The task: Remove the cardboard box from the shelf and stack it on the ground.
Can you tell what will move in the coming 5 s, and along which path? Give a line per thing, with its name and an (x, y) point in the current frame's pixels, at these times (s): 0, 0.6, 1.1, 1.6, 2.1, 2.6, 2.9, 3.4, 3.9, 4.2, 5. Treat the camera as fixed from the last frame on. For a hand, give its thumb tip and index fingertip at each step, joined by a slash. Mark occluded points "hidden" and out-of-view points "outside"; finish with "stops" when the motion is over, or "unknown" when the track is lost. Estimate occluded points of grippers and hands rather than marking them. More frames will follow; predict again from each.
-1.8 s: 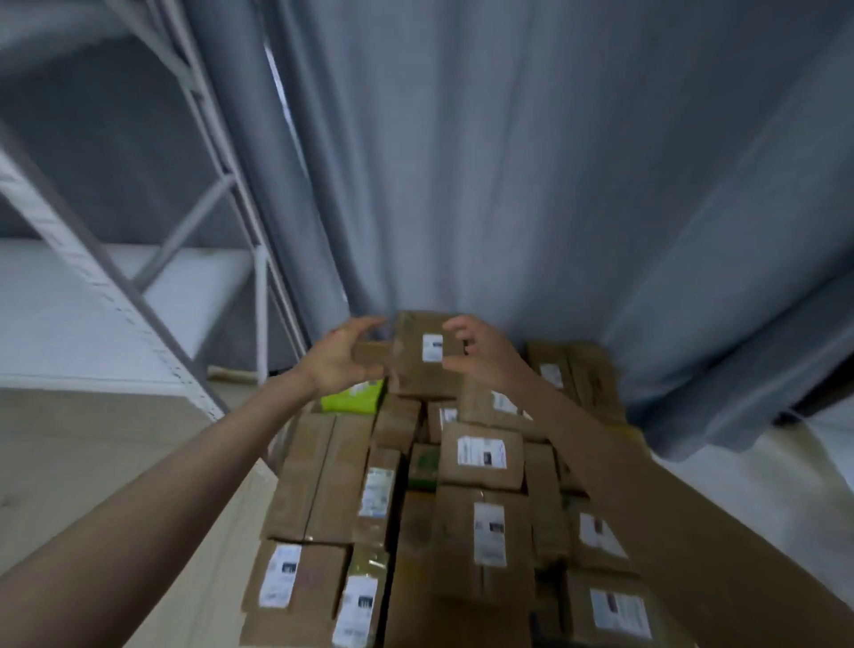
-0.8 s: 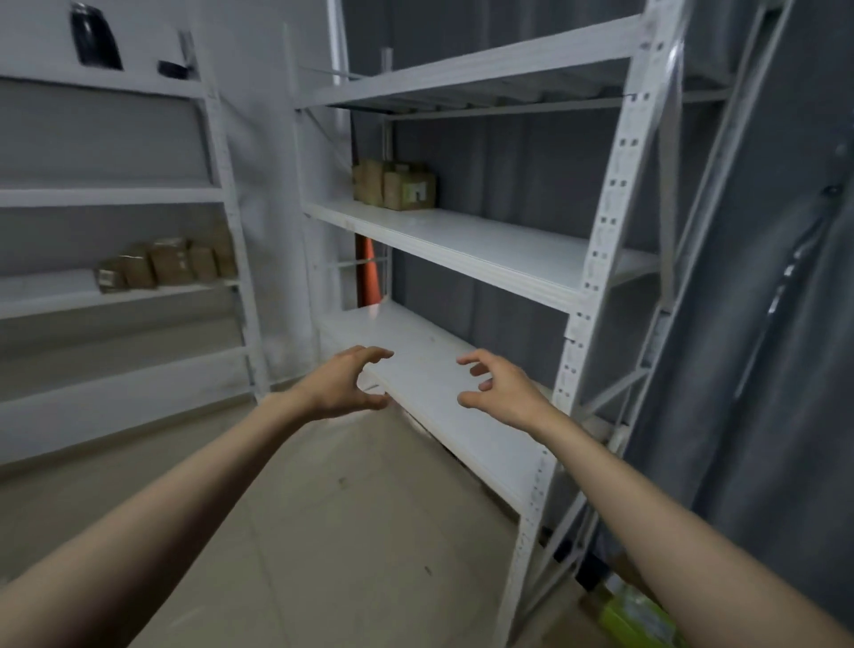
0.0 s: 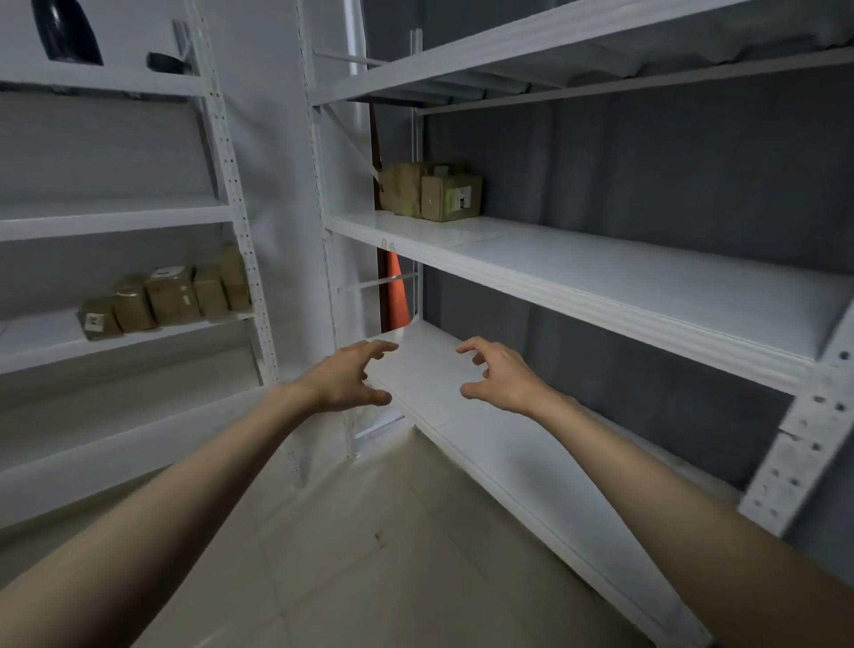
small taped cardboard box with yellowish label: (451, 196) (451, 196) (451, 196) (446, 197) (450, 200) (469, 193) (490, 201) (585, 223) (678, 262) (722, 284) outside
left hand: (390, 396)/(396, 343) (394, 271)/(395, 240) (406, 222)/(409, 205) (424, 200)/(427, 181) (427, 200)/(423, 177) (460, 197)/(443, 162) (471, 193)/(462, 165) (526, 195)/(552, 176) (603, 212)/(631, 215) (645, 217)/(683, 231) outside
right hand: (461, 389)/(457, 348) (434, 270)/(433, 249) (419, 217)/(423, 205) (430, 196)/(442, 177) (440, 192)/(443, 177) (459, 193)/(464, 180) (505, 197)/(519, 184) (589, 220)/(616, 214) (692, 259)/(748, 258) (725, 282)/(821, 296) outside

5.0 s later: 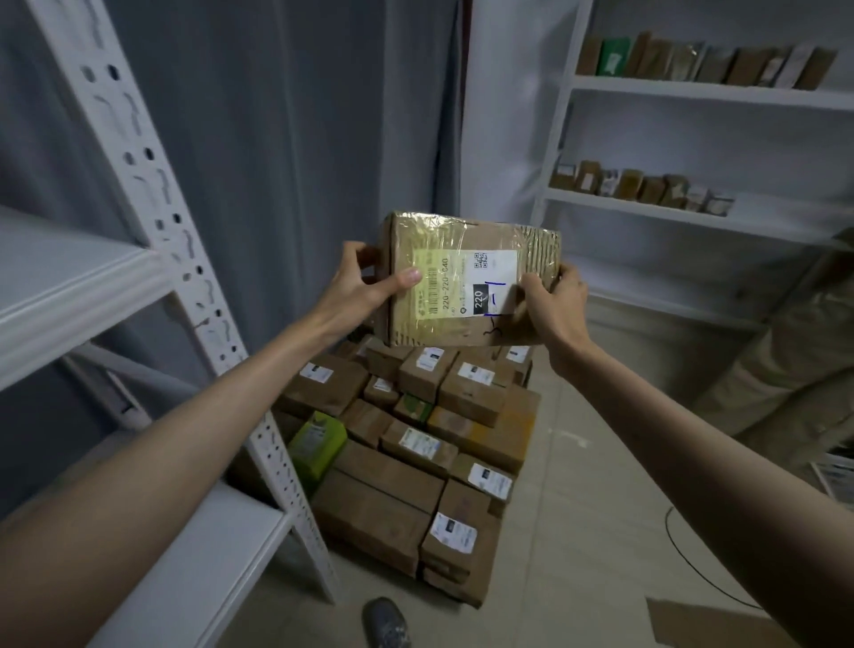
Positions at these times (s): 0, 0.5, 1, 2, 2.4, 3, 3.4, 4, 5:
small taped cardboard box with yellowish label: (470, 281) (426, 272) (398, 289) (367, 376) (370, 383) (374, 379) (374, 379) (374, 379) hidden
left hand: (418, 273)/(383, 254) (401, 252)/(378, 258) (380, 280)/(367, 292) (363, 380)/(348, 398) (372, 388)/(349, 400) (357, 352)/(336, 351) (358, 343)/(331, 333) (288, 391)/(218, 373) unknown
right hand: (523, 277)/(547, 265) (461, 280)/(476, 279) (426, 284)/(438, 280) (383, 361)/(377, 353) (383, 373)/(377, 367) (366, 330)/(361, 328) (365, 305)/(364, 304) (313, 339)/(264, 331) unknown

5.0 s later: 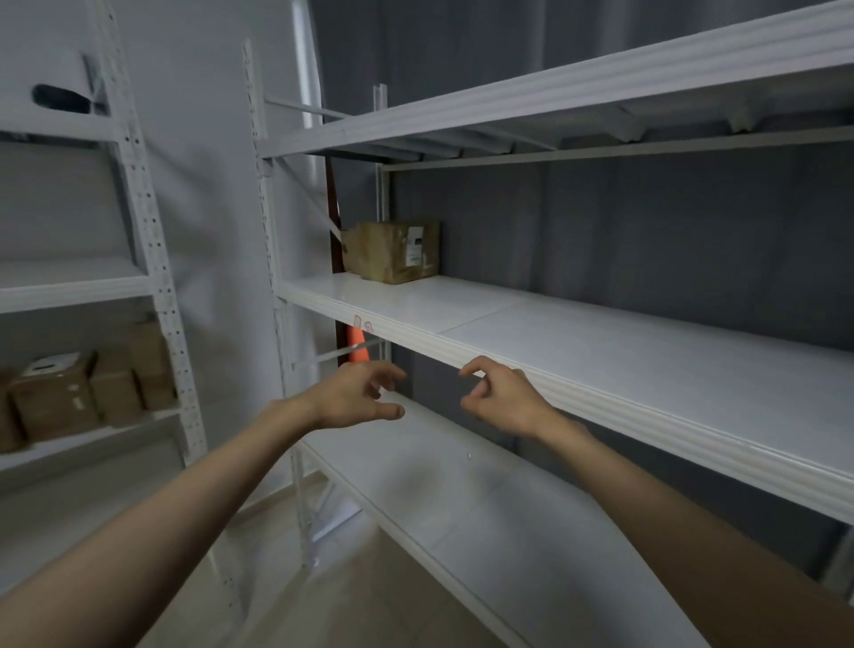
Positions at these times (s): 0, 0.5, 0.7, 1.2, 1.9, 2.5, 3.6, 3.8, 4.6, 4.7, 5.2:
large taped cardboard box with torn label remnants: (400, 251) (400, 251) (400, 251) (400, 251) (390, 251) (394, 255) (538, 289) (543, 289) (569, 297) (579, 303) (618, 348)
left hand: (404, 409)/(404, 374) (381, 316)/(376, 298) (379, 310)/(369, 295) (367, 287)/(359, 275) (369, 254)/(361, 236) (381, 243)/(382, 242) (500, 272)/(511, 270) (505, 267)/(494, 257) (533, 307)/(526, 283) (531, 309)/(532, 289) (532, 342)/(552, 336)
right hand: (463, 400)/(459, 377) (420, 301)/(419, 286) (409, 295)/(408, 282) (395, 283)/(396, 273) (384, 259)/(395, 253) (396, 261)/(406, 251) (587, 295)/(569, 283) (614, 283)/(619, 272) (623, 324)/(626, 313) (623, 333)/(632, 318) (596, 395)/(651, 388)

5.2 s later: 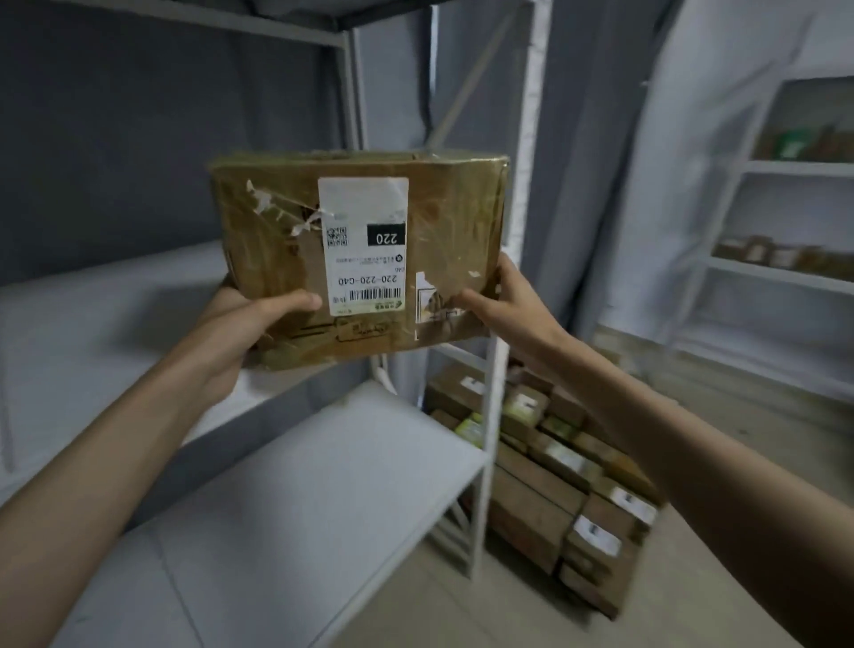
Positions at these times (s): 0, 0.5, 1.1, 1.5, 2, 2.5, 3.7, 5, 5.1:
large taped cardboard box with torn label remnants: (360, 258) (634, 277) (733, 312) (667, 324) (615, 357) (602, 386) (585, 384) hidden hidden
left hand: (321, 299)/(314, 282) (590, 308)/(570, 300) (699, 327)/(671, 323) (641, 334)/(622, 332) (591, 369)/(581, 369) (575, 404)/(560, 395) (564, 407)/(554, 393) (543, 360)/(511, 335) (537, 373)/(500, 346)
right hand: (449, 291)/(465, 258) (713, 322)/(730, 292) (781, 353)/(785, 333) (699, 355)/(705, 347) (634, 396)/(640, 402) (617, 423)/(620, 431) (596, 408)/(606, 411) (558, 321)/(532, 310) (550, 326)/(522, 315)

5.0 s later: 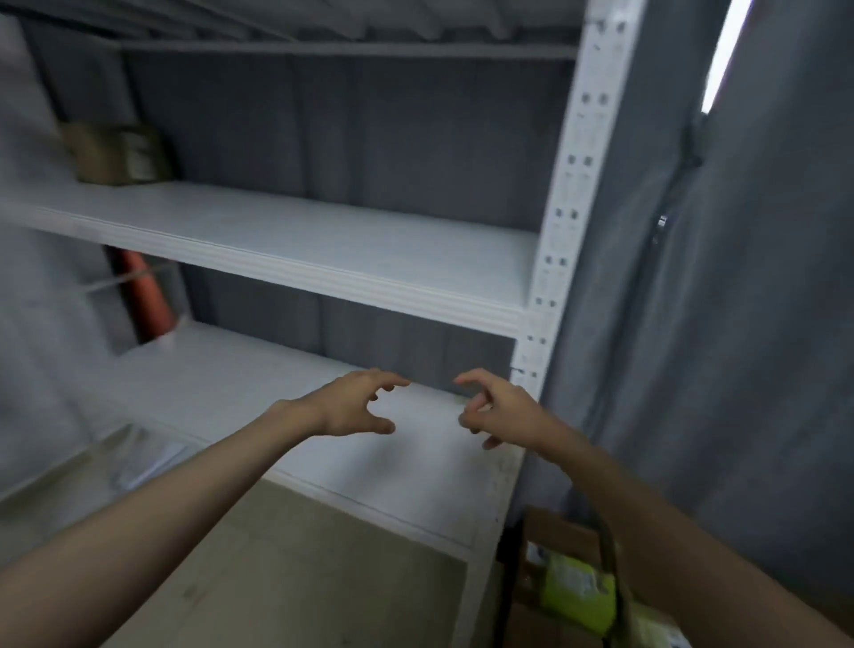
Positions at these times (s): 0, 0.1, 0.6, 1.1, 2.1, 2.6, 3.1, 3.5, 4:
taped cardboard box marked 2-2-1: (117, 154) (117, 154) (117, 154) (117, 154) (117, 154) (101, 148) (111, 151) (117, 158) (204, 179)
left hand: (395, 427)/(408, 382) (348, 411)/(361, 365) (114, 338)/(130, 297) (47, 273)/(55, 240) (56, 191)/(50, 172) (91, 154)/(53, 130) (112, 147)/(58, 123) (103, 148)/(63, 122) (158, 159)/(158, 154)
right hand: (460, 418)/(454, 383) (408, 393)/(401, 360) (187, 312)/(181, 286) (90, 239)/(82, 219) (98, 180)/(102, 164) (104, 164)/(116, 157) (124, 162)/(132, 156) (150, 156)/(180, 147) (207, 164)/(220, 169)

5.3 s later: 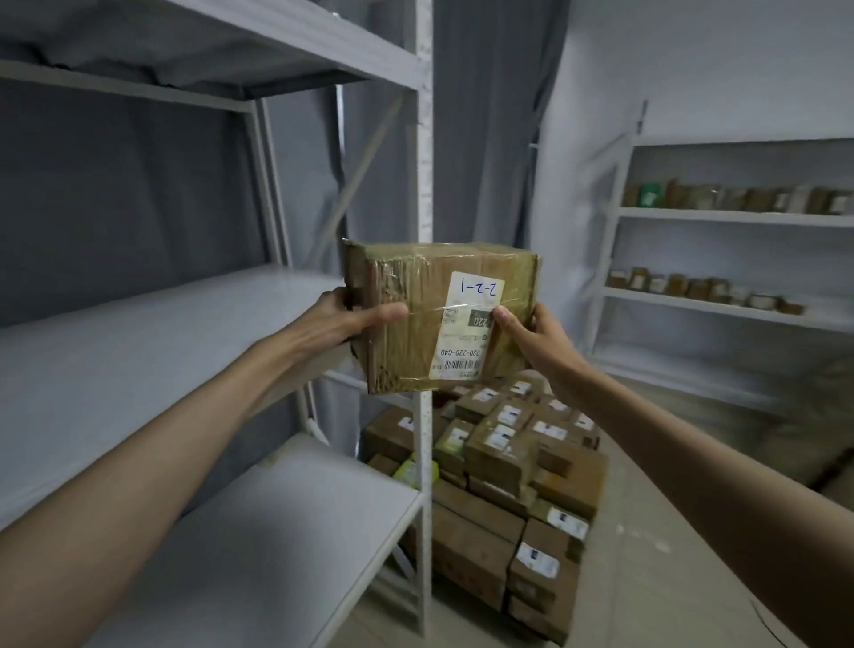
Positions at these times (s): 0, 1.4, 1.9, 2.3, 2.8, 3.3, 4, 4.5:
taped cardboard box marked 2-2-1: (443, 315) (654, 322) (637, 280) (627, 273) (589, 278) (563, 288) (562, 327) (561, 362)
left hand: (408, 304)/(398, 301) (638, 309)/(610, 310) (624, 269)/(597, 269) (610, 268)/(589, 268) (575, 278)/(565, 281) (550, 288)/(530, 296) (558, 338)/(541, 349) (562, 369)/(548, 384)
right hand: (494, 307)/(507, 309) (678, 329)/(686, 325) (659, 289)/(668, 286) (647, 278)/(648, 273) (600, 284)/(596, 280) (572, 287)/(569, 284) (565, 329)/(562, 329) (566, 366)/(563, 367)

